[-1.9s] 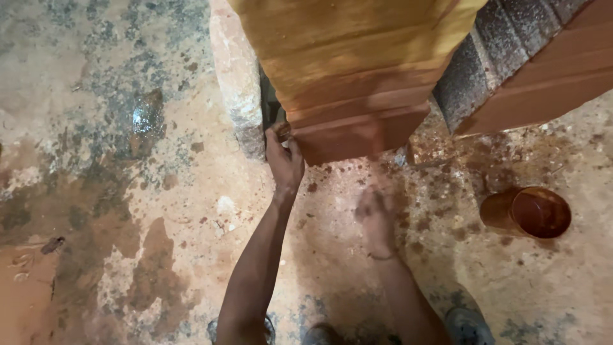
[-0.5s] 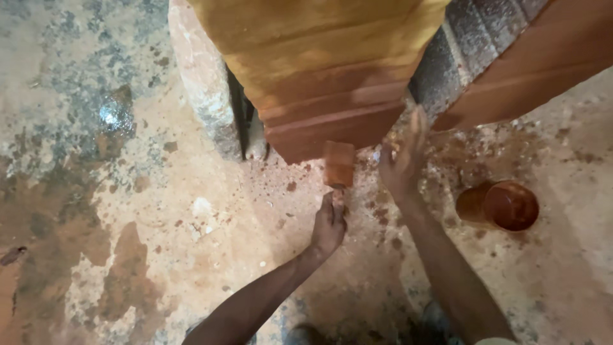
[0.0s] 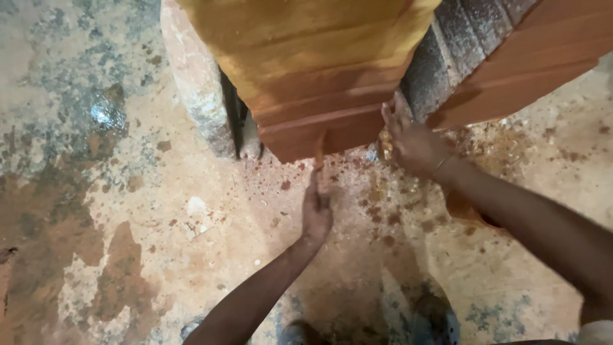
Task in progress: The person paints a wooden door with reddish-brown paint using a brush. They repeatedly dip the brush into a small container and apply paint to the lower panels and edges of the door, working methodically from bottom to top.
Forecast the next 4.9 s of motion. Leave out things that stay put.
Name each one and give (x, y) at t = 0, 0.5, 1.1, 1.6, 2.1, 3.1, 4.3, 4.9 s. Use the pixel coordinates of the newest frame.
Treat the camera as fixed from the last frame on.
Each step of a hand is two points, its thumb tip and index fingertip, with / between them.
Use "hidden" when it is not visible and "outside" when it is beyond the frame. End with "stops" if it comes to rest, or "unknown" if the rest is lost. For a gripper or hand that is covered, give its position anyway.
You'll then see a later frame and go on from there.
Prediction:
flat paintbrush: (319, 161) (312, 160) (282, 178) (355, 168) (300, 165) (273, 138) (247, 135) (385, 93)
left hand: (325, 197)/(313, 171) (331, 181)/(316, 168) (286, 197)/(297, 191) (352, 180)/(344, 160) (306, 197)/(302, 175) (303, 174)/(276, 151) (279, 165)/(255, 150) (385, 148)/(378, 116)
right hand: (404, 144)/(390, 101) (387, 140)/(387, 104) (393, 139)/(388, 104) (387, 141)/(388, 106) (389, 142)/(388, 107) (396, 140)/(389, 104) (388, 142)/(389, 104) (383, 143)/(386, 115)

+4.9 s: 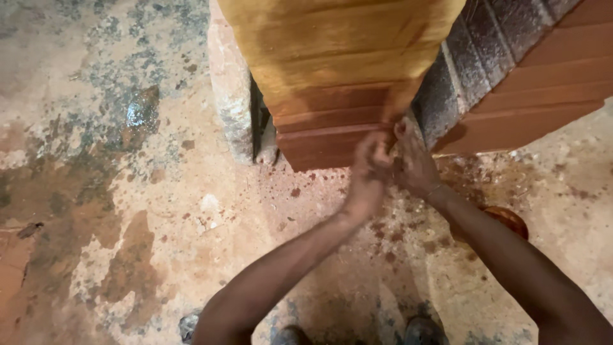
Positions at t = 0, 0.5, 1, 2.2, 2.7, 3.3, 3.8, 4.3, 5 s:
flat paintbrush: (391, 115) (240, 149) (339, 127) (355, 131) (283, 156) (295, 150) (289, 137) (303, 150) (336, 132)
left hand: (387, 164)/(383, 135) (266, 173)/(249, 162) (373, 170)/(359, 147) (360, 162)/(358, 142) (295, 192)/(283, 174) (313, 190)/(300, 172) (308, 178)/(289, 158) (320, 187)/(307, 170) (338, 179)/(325, 154)
right hand: (388, 163)/(393, 138) (391, 158)/(395, 127) (390, 165)/(394, 129) (393, 154)/(398, 124) (390, 144)/(396, 128) (381, 167)/(381, 162) (398, 140)/(408, 129) (393, 137)/(398, 130) (396, 148)/(402, 133)

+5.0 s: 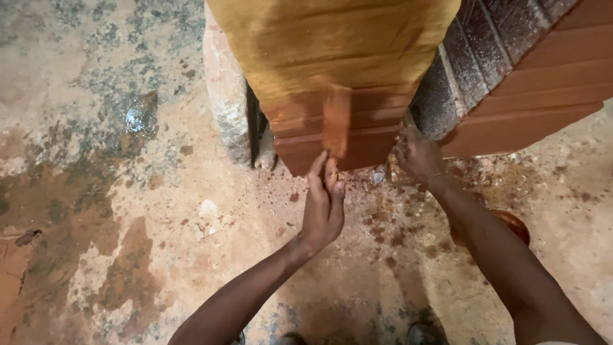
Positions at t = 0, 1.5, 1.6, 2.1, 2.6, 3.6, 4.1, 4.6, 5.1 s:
flat paintbrush: (335, 132) (546, 218) (546, 241) (496, 246) (521, 246) (527, 259) (531, 261) (504, 255) (504, 232)
left hand: (338, 180)/(324, 155) (453, 249)/(461, 218) (451, 238)/(459, 206) (448, 215)/(456, 184) (450, 209)/(452, 178) (433, 195)/(436, 162) (398, 193)/(395, 158) (320, 166)/(306, 133) (297, 164)/(271, 135)
right hand: (397, 147)/(403, 133) (549, 249)/(537, 238) (569, 269)/(563, 258) (512, 261)/(505, 261) (543, 260)/(519, 244) (558, 304)/(550, 288) (561, 304)/(549, 290) (529, 295)/(523, 282) (530, 274)/(525, 258)

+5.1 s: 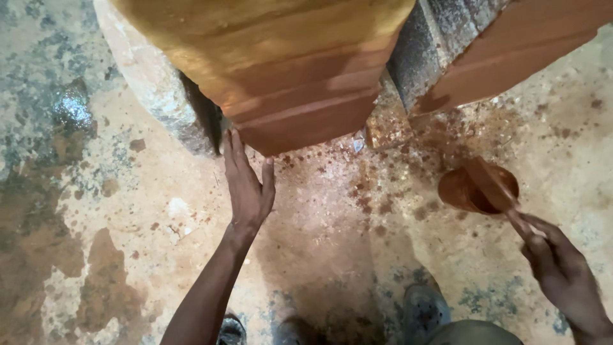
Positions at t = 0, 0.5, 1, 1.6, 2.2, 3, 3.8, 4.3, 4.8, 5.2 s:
flat paintbrush: (500, 196) (247, 138) (531, 65) (235, 152) (385, 116) (451, 120) (303, 86) (247, 137) (219, 103) (236, 41)
left hand: (269, 158)/(233, 128) (210, 158)/(183, 132) (205, 147)/(176, 110) (95, 175)/(56, 122) (211, 137)/(194, 100) (230, 145)/(226, 123) (201, 149)/(193, 117) (175, 157)/(171, 120) (176, 159)/(170, 120) (178, 155)/(176, 116)
right hand: (529, 238)/(523, 221) (314, 170)/(298, 148) (546, 171)/(547, 136) (270, 200)/(264, 183) (384, 177)/(386, 166) (458, 158)/(447, 168) (356, 163)/(341, 123) (280, 184)/(269, 153) (274, 153)/(261, 108) (283, 155)/(274, 89)

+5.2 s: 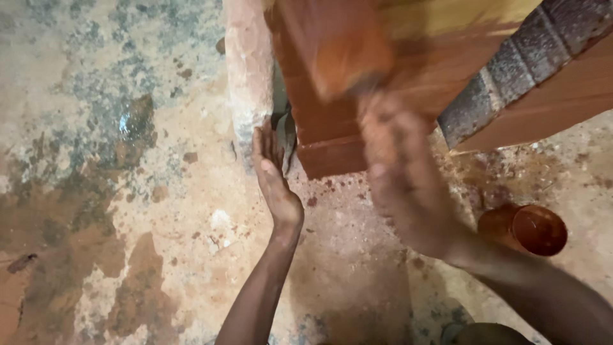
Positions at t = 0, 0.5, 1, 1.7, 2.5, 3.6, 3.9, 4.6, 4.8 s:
flat paintbrush: (354, 67) (385, 133) (433, 98) outside (424, 140) (408, 166) (314, 193) (410, 169) (339, 198)
left hand: (264, 161)/(255, 127) (295, 158)/(281, 124) (303, 153)/(287, 122) (311, 153)/(294, 125) (306, 157)/(290, 134) (307, 166)/(295, 143) (297, 156)/(288, 137) (314, 170)/(303, 147) (313, 168)/(302, 145)
right hand: (377, 167)/(381, 109) (412, 177)/(398, 142) (432, 168)/(436, 136) outside (451, 174)/(438, 170) (399, 202)/(391, 200) (334, 222)/(337, 204) (415, 204)/(410, 201) (359, 227)/(355, 211)

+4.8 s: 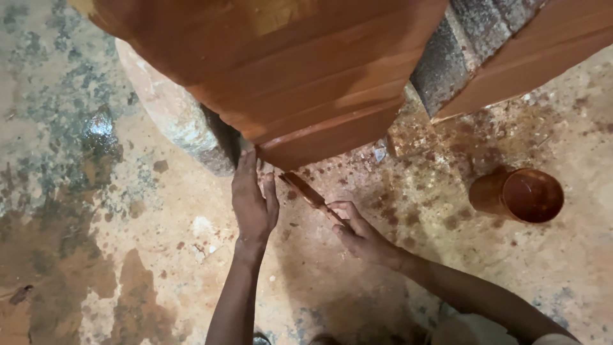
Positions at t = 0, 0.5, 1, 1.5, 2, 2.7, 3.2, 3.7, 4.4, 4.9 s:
flat paintbrush: (310, 195) (444, 138) (300, 173) (405, 161) (350, 167) (327, 191) (294, 203) (341, 177) (382, 162) (272, 202)
left hand: (269, 172)/(253, 148) (268, 171)/(252, 150) (270, 172)/(251, 149) (272, 174)/(251, 149) (280, 178)/(253, 150) (358, 208)/(367, 207) (325, 221)/(313, 211) (342, 202)/(347, 190) (367, 191)/(363, 161) (294, 215)/(273, 204)
right hand: (335, 223)/(330, 206) (439, 168)/(436, 165) (320, 199)/(323, 197) (401, 183)/(396, 186) (356, 192)/(358, 201) (361, 224)/(351, 203) (391, 181)/(375, 169) (396, 176)/(378, 152) (405, 143)/(387, 111) (404, 146)/(390, 119)

